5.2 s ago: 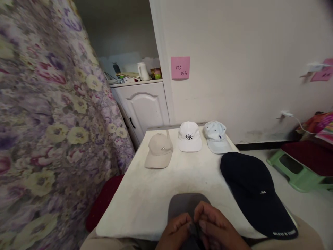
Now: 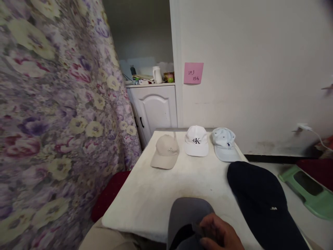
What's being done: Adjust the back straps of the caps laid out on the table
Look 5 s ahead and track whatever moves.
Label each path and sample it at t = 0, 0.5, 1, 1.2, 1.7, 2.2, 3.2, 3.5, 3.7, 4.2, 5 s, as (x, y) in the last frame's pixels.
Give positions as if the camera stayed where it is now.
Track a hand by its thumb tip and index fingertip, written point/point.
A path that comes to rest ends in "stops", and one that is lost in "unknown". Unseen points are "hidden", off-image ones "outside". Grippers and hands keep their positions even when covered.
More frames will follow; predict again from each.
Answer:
gray baseball cap: (191, 225) (191, 225) (193, 227) (193, 227) (194, 227) (194, 228) (194, 228) (194, 229) (195, 229) (199, 230) (198, 218)
right hand: (202, 243)/(202, 234) (202, 242)/(201, 234) (200, 249)/(199, 240) (200, 249)/(199, 240) (202, 249)/(200, 239) (204, 249)/(201, 239) outside/(201, 240) outside/(202, 241) (209, 243)/(205, 239) (218, 207)/(219, 220) (215, 206)/(218, 219)

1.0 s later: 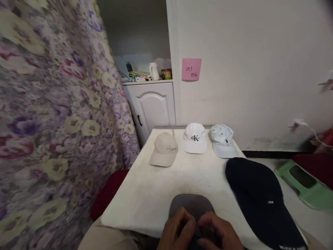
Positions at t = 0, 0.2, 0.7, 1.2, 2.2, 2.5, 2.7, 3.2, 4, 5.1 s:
gray baseball cap: (192, 222) (192, 222) (193, 223) (193, 223) (193, 224) (194, 224) (194, 224) (199, 226) (197, 214) (195, 216)
right hand: (200, 244)/(199, 235) (199, 243)/(198, 235) (202, 243)/(200, 233) (203, 243)/(200, 233) (204, 245)/(201, 234) (202, 249)/(201, 236) (208, 238)/(204, 234) (217, 203)/(217, 215) (214, 201)/(216, 214) (203, 221)/(201, 217)

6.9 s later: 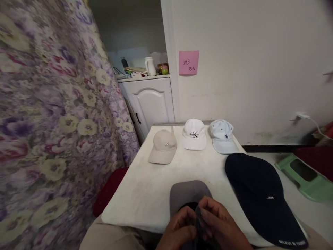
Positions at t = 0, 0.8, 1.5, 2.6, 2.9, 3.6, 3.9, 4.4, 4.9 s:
left hand: (198, 233)/(201, 226) (201, 234)/(203, 231) (203, 236)/(205, 232) (204, 233)/(198, 234) (203, 232)/(197, 234) (202, 236)/(200, 238) (201, 238)/(201, 239) (198, 237)/(201, 241) (200, 236)/(204, 240)
right hand: (201, 211)/(202, 220) (204, 212)/(204, 222) (202, 213)/(204, 221) (206, 224)/(206, 223) (207, 227)/(208, 226) (214, 232)/(209, 234) (213, 232)/(207, 235) (212, 233)/(207, 237) (212, 232)/(206, 233)

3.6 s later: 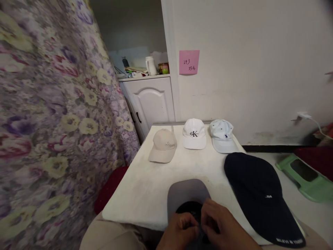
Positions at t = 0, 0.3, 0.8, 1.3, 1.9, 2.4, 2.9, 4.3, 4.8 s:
left hand: (199, 233)/(197, 235) (199, 235)/(198, 236) (196, 234)/(199, 238) (198, 233)/(201, 237) (199, 235)/(201, 238) (196, 231)/(196, 233) (198, 235)/(198, 235) (195, 231)/(192, 226) unknown
right hand: (212, 229)/(206, 231) (211, 229)/(205, 232) (210, 230)/(205, 234) (209, 230)/(204, 230) (208, 230)/(202, 231) (209, 238)/(197, 229) (209, 242)/(200, 235) (205, 245)/(195, 231) (203, 245)/(195, 233)

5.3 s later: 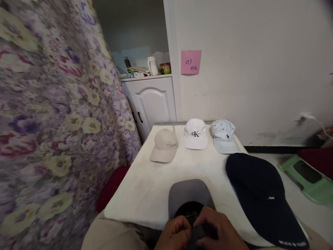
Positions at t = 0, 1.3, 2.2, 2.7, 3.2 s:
left hand: (189, 236)/(186, 238) (195, 244)/(190, 248) (190, 238)/(192, 229) (188, 236)/(190, 232) unknown
right hand: (205, 245)/(196, 232) outside/(200, 241) (196, 232)/(193, 225) (194, 230)/(193, 226) (194, 229)/(195, 227)

